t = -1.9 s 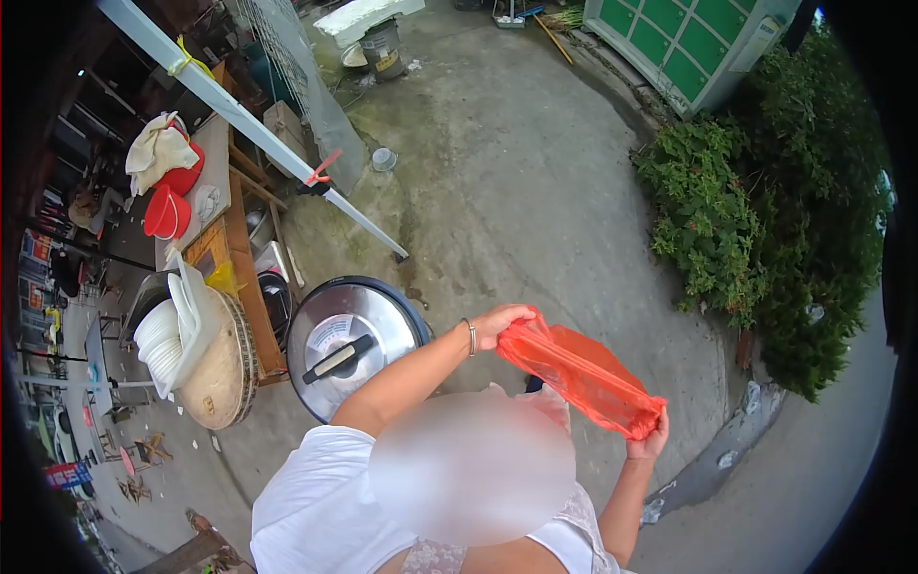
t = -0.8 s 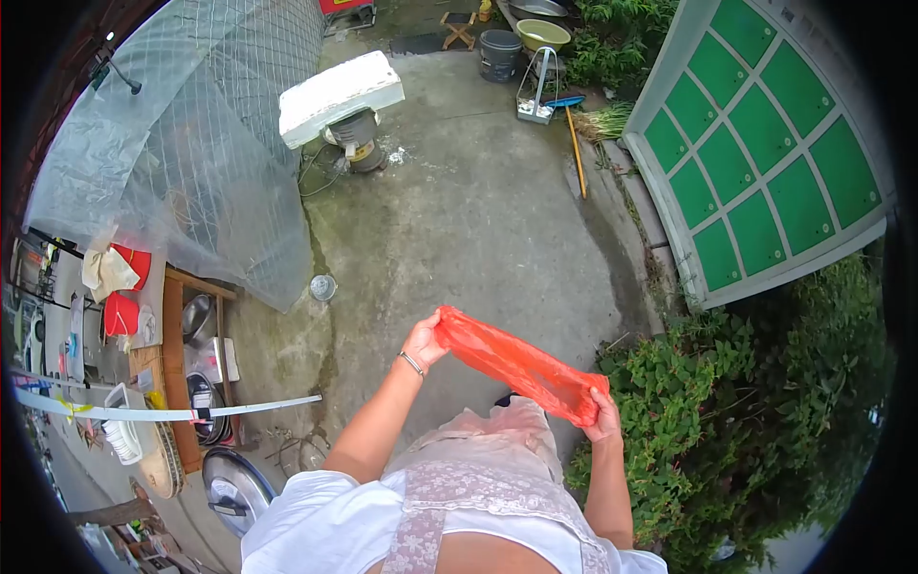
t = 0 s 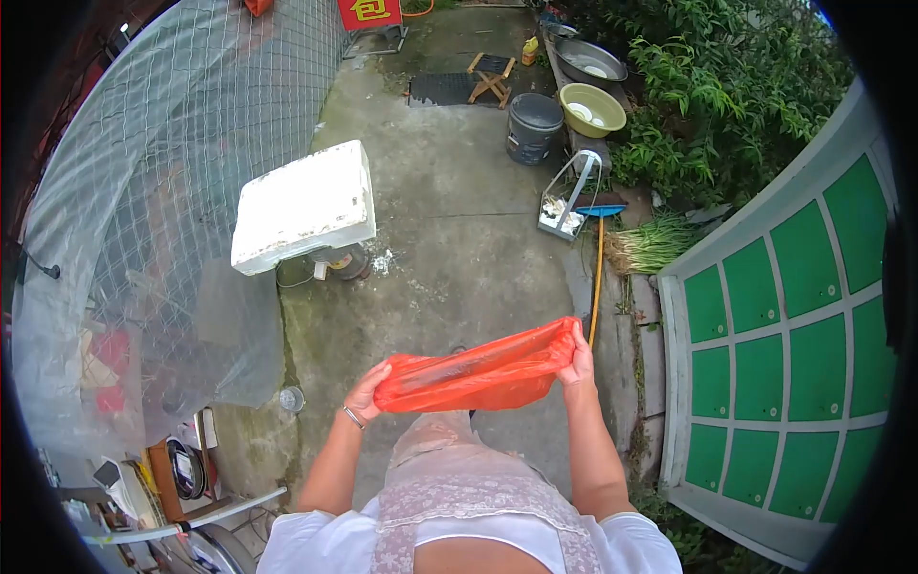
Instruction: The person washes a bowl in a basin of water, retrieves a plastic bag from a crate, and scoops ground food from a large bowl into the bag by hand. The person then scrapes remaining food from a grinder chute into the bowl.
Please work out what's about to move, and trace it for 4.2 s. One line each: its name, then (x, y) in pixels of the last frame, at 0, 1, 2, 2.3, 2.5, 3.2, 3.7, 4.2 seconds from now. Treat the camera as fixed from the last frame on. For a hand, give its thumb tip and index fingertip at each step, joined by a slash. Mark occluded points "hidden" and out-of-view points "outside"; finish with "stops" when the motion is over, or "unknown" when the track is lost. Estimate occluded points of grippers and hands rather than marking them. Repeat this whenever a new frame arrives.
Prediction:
red plastic bag: (476, 375) (431, 71) (403, 97) (406, 83) (399, 83) (381, 63) (375, 70) (376, 130)
left hand: (386, 367)/(404, 361) (379, 67)/(382, 69) (409, 80)/(414, 88) (411, 69)/(413, 75) (408, 67)/(410, 74) (370, 42)/(376, 45) (374, 63)/(380, 64) (378, 121)/(383, 125)
right hand: (574, 328)/(563, 325) (480, 64)/(474, 69) (427, 52)/(426, 55) (402, 46)/(403, 48) (381, 48)/(379, 53) (316, 62)/(317, 68) (306, 80)/(309, 79) (367, 137)/(369, 158)

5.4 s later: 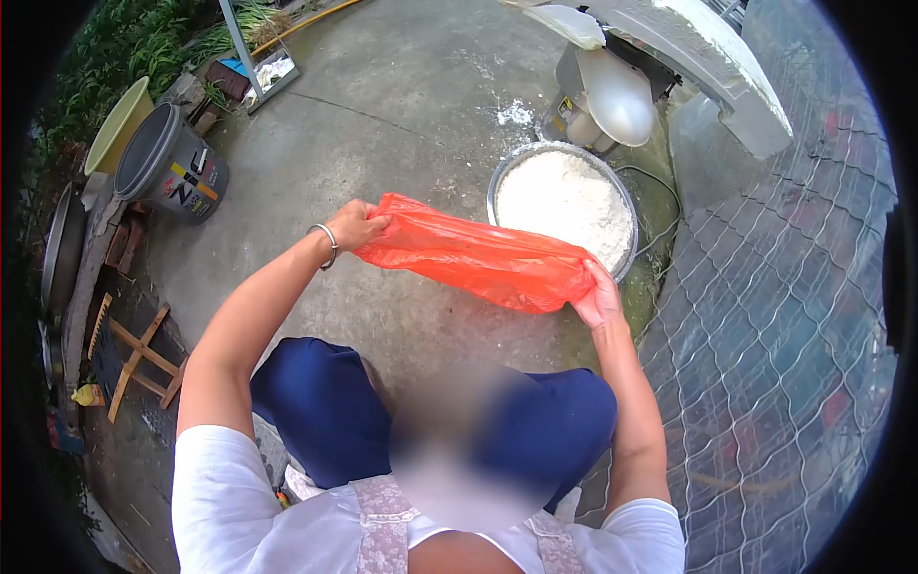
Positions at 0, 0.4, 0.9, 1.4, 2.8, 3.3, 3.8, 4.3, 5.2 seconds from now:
red plastic bag: (480, 257) (512, 253) (534, 279) (567, 265) (580, 220) (578, 188) (571, 203) (565, 222) (567, 215)
left hand: (386, 219)/(386, 221) (440, 174)/(451, 184) (461, 194)/(483, 206) (511, 228)/(513, 201) (550, 204)/(530, 186) (574, 179)/(538, 161) (571, 206)/(542, 180) (558, 207)/(518, 201) (571, 191)/(545, 178)
right hand: (580, 265)/(573, 251) (597, 298)/(586, 291) (616, 313)/(600, 301) (634, 320)/(630, 304) (619, 231)/(627, 233) (595, 182)/(618, 188) (584, 209)/(604, 213) (598, 226)/(607, 248) (580, 202)/(591, 217)

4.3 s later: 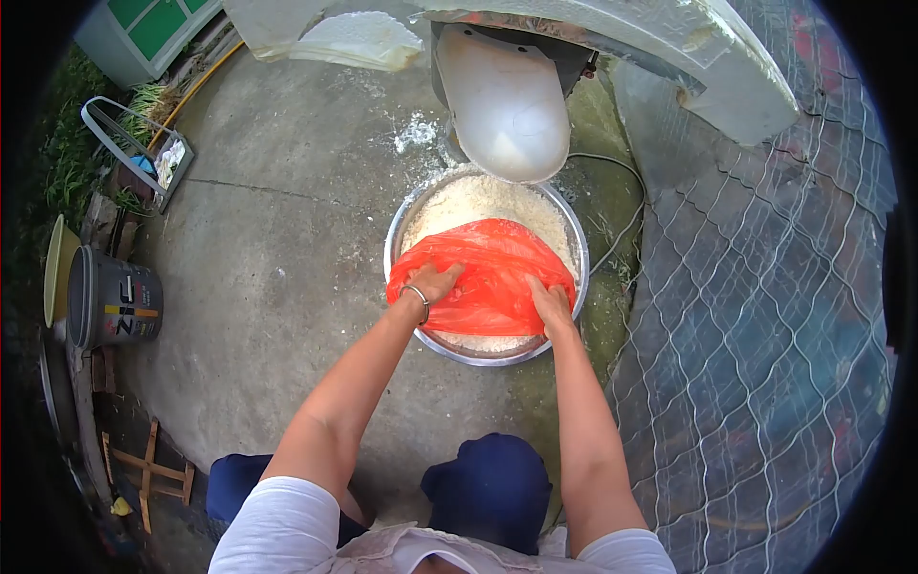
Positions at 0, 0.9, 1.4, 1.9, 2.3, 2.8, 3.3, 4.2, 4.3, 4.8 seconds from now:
red plastic bag: (485, 277) (488, 262) (489, 256) (487, 265) (479, 287) (481, 278) (486, 283) stops
left hand: (467, 268)/(424, 262) (484, 236)/(454, 220) (487, 236)/(469, 208) (470, 250)/(433, 233) (473, 283)/(435, 283) (453, 262)/(448, 276) (471, 260)/(445, 257) (470, 257)/(459, 258) (475, 256)/(456, 258) (463, 251)/(451, 260)
right hand: (527, 275)/(549, 288) (501, 243)/(525, 249) (493, 229)/(516, 220) (508, 258)/(537, 256) (499, 293)/(512, 302) (525, 263)/(524, 269) (516, 272)/(526, 280) (530, 265)/(525, 273) (528, 267)/(523, 276) (536, 257)/(528, 266)

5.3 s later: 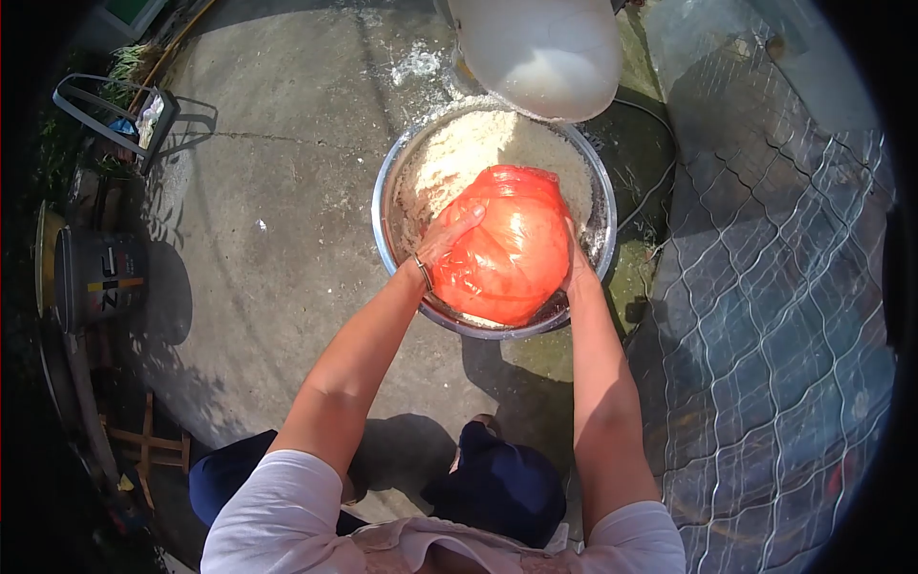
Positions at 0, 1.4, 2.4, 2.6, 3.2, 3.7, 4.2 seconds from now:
red plastic bag: (502, 247) (509, 244) (280, 313) (204, 303) (263, 248) (251, 271) (245, 246)
left hand: (479, 210)/(482, 203) (483, 131)/(511, 158) (110, 230)/(149, 216) (95, 327)/(110, 300) (192, 294)/(197, 295) (180, 308)/(194, 313) (154, 272)/(168, 269)
right hand: (560, 209)/(530, 213) (666, 195)/(618, 181) (413, 258)/(407, 210) (298, 279)/(302, 239) (349, 203)/(345, 187) (315, 233)/(326, 229) (320, 162)/(317, 156)

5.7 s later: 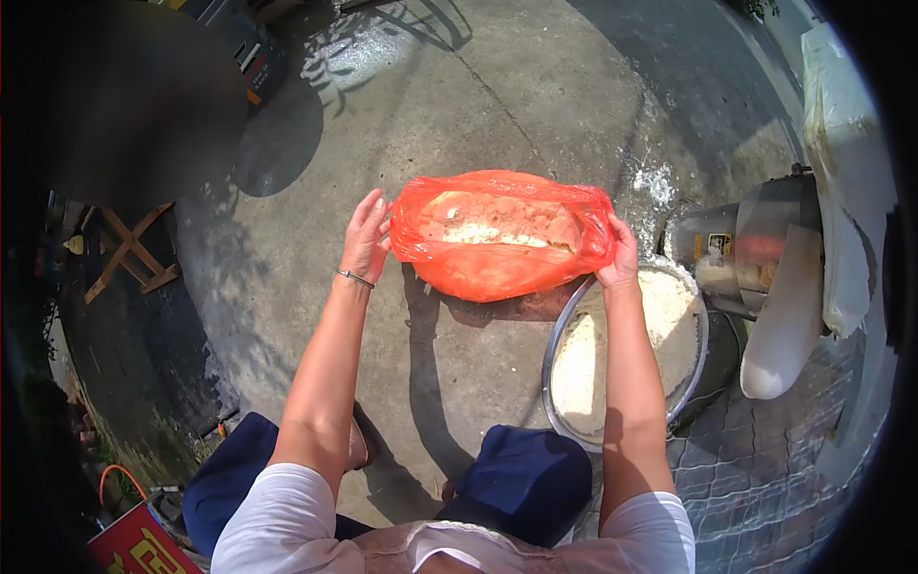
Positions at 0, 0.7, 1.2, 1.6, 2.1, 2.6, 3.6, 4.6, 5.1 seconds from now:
left hand: (384, 204)/(381, 189) (549, 331)/(562, 314) (547, 371)/(544, 377) (545, 353)/(539, 358) (545, 351)/(541, 357) (548, 353)/(543, 360) (509, 385)/(503, 378) (499, 388)/(493, 383) (507, 375)/(502, 371)
right hand: (608, 215)/(595, 203) (760, 362)/(764, 340) (737, 326)/(751, 303) (756, 292)/(770, 270) (757, 278)/(756, 257) (730, 353)/(741, 342) (738, 304)/(754, 295) (740, 300)/(753, 289) (731, 344)/(742, 329)

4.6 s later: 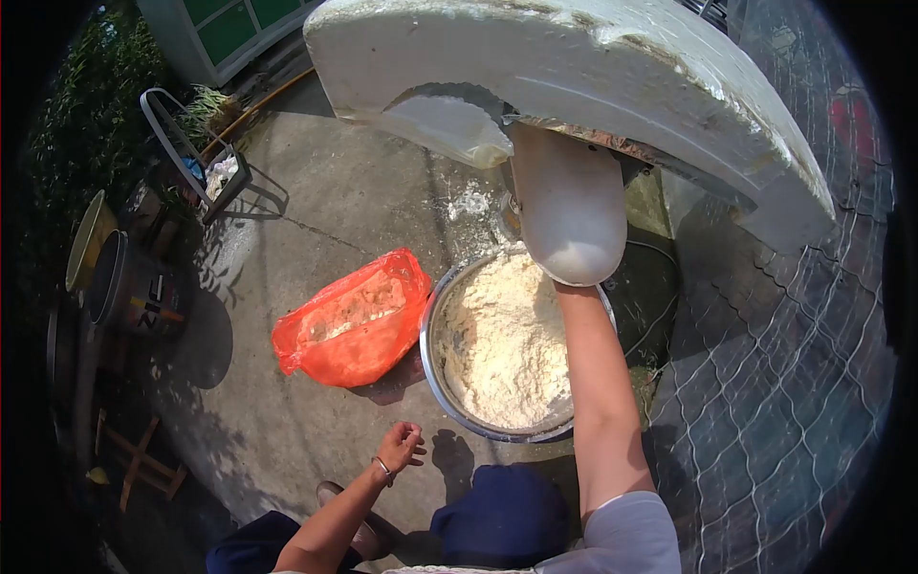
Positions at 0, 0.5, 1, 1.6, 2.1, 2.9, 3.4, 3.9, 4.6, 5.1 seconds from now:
large metal bowl of ground food: (516, 342) (516, 342) (516, 342) (516, 342) (516, 342) (516, 342) (516, 342) (516, 342) (512, 343) (497, 367)
left hand: (419, 431)/(418, 431) (418, 418)/(419, 419) (419, 418)/(422, 420) (411, 416)/(414, 416) (416, 419)/(417, 419) (418, 411)/(421, 409) (419, 416)/(422, 414) (425, 411)/(430, 410) (429, 362)/(426, 361) (420, 398)/(416, 393)
right hand: (545, 224)/(551, 204) (562, 261)/(561, 241) (544, 239)/(561, 215) (646, 253)/(616, 218) (605, 263)/(590, 228) (518, 208)/(528, 184) (509, 180)/(513, 158) (532, 242)/(515, 219) (588, 281)/(592, 269) (566, 297)/(578, 282)

